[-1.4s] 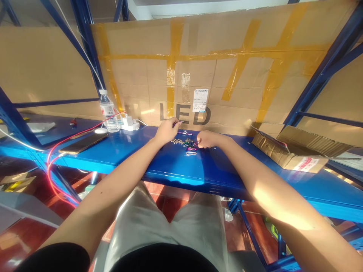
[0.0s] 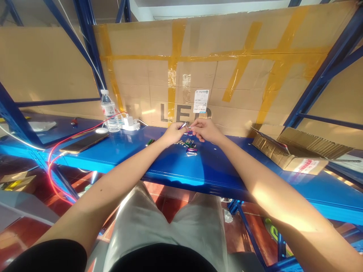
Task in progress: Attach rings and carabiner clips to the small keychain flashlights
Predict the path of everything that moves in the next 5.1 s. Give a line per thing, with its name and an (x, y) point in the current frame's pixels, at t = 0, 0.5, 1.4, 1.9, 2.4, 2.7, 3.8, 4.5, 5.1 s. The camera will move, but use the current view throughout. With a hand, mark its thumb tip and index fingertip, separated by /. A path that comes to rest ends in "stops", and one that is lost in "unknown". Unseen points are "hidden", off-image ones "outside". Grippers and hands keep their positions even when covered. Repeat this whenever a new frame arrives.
purple keychain flashlight: (183, 126) (181, 125) (186, 130) (188, 131) (188, 132) (188, 132) (187, 133) (189, 130) (189, 130)
left hand: (189, 127)/(186, 133) (188, 126)/(186, 131) (187, 126)/(184, 128) (188, 129)/(183, 133) (189, 130)/(182, 135) (188, 130)/(181, 134) (187, 135)/(187, 140) (187, 130)/(187, 134) (187, 131)/(188, 130)
right hand: (189, 128)/(192, 129) (189, 132)/(186, 135) (194, 133)/(196, 138) (197, 136)/(195, 140) (197, 137)/(193, 138) (198, 136)/(193, 138) (191, 133)/(189, 137) (193, 129)/(192, 132) (194, 130)/(194, 131)

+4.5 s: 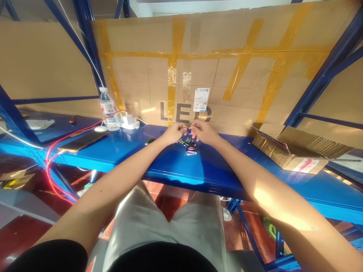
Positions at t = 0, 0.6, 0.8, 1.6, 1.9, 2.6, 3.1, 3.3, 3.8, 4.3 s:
purple keychain flashlight: (188, 129) (189, 129) (189, 128) (182, 132) stops
left hand: (186, 129)/(187, 133) (187, 130)/(188, 128) (187, 132)/(187, 128) (178, 110)/(190, 125) (172, 109)/(189, 122) (170, 108)/(189, 118) stops
right hand: (193, 128)/(192, 131) (194, 129)/(194, 129) (188, 131)/(190, 130) (185, 132)/(178, 133) (183, 134)/(174, 133) (183, 134)/(176, 133) (184, 133)/(182, 139) (183, 134)/(181, 139) (183, 134)/(180, 139) (183, 134)/(175, 133)

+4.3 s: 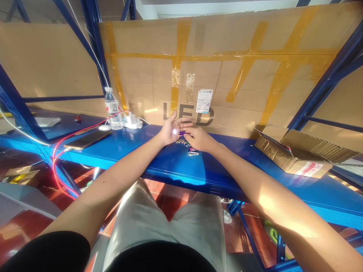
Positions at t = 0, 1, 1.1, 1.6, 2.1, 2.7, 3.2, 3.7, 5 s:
left hand: (175, 108)/(191, 119) (175, 109)/(191, 120) (176, 109)/(191, 120) (176, 109)/(192, 119) (176, 109)/(191, 119) (188, 130)/(188, 131) (182, 131)/(183, 132) (181, 136)/(180, 136) (184, 134)/(185, 133)
right hand: (185, 134)/(177, 133) (185, 133)/(177, 132) (185, 133)/(177, 132) (186, 133)/(178, 131) (186, 133)/(178, 131) (192, 132)/(192, 132) (197, 134)/(197, 133) (196, 135)/(195, 138) (196, 135)/(194, 138)

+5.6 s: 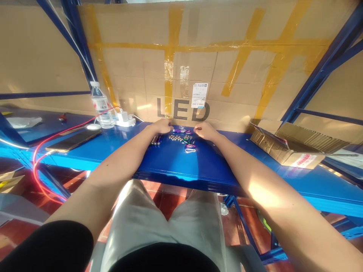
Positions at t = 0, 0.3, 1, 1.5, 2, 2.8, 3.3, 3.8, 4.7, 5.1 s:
blue keychain flashlight: (159, 139) (159, 139) (170, 120) (184, 121) (186, 128) (185, 128) (184, 128) (184, 129) (188, 125) (189, 125)
left hand: (173, 129)/(173, 128) (163, 136)/(167, 135) (175, 127)/(175, 122) (185, 129)/(187, 116) (170, 134)/(173, 135) (168, 133)/(168, 135) (166, 136)/(167, 135) (166, 137)/(169, 135) (183, 126)/(189, 126) (183, 127)/(189, 128)
right hand: (196, 130)/(193, 134) (196, 131)/(195, 135) (194, 130)/(194, 133) (180, 124)/(184, 129) (191, 130)/(193, 131) (187, 131)/(187, 133) (189, 130)/(184, 132) (188, 131)/(185, 132) (190, 128)/(189, 129) (190, 129)/(188, 128)

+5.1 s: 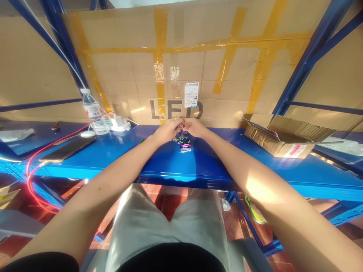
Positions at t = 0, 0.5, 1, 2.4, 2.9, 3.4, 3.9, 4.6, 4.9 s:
left hand: (178, 127)/(183, 128) (177, 128)/(181, 127) (176, 132)/(178, 128) (178, 127)/(177, 126) (184, 125)/(181, 123) (181, 127)/(183, 126) (179, 128)/(183, 126) (165, 137)/(168, 138) (161, 136)/(162, 136)

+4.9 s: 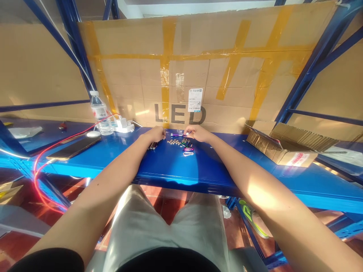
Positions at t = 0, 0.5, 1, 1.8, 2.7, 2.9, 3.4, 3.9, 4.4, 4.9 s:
left hand: (163, 139)/(165, 139) (162, 140)/(164, 139) (175, 129)/(178, 127) (185, 132)/(189, 131) (170, 135)/(174, 135) (167, 140)/(171, 141) (165, 142)/(167, 141) (165, 142)/(169, 141) (165, 142)/(166, 141) (182, 133)/(184, 133)

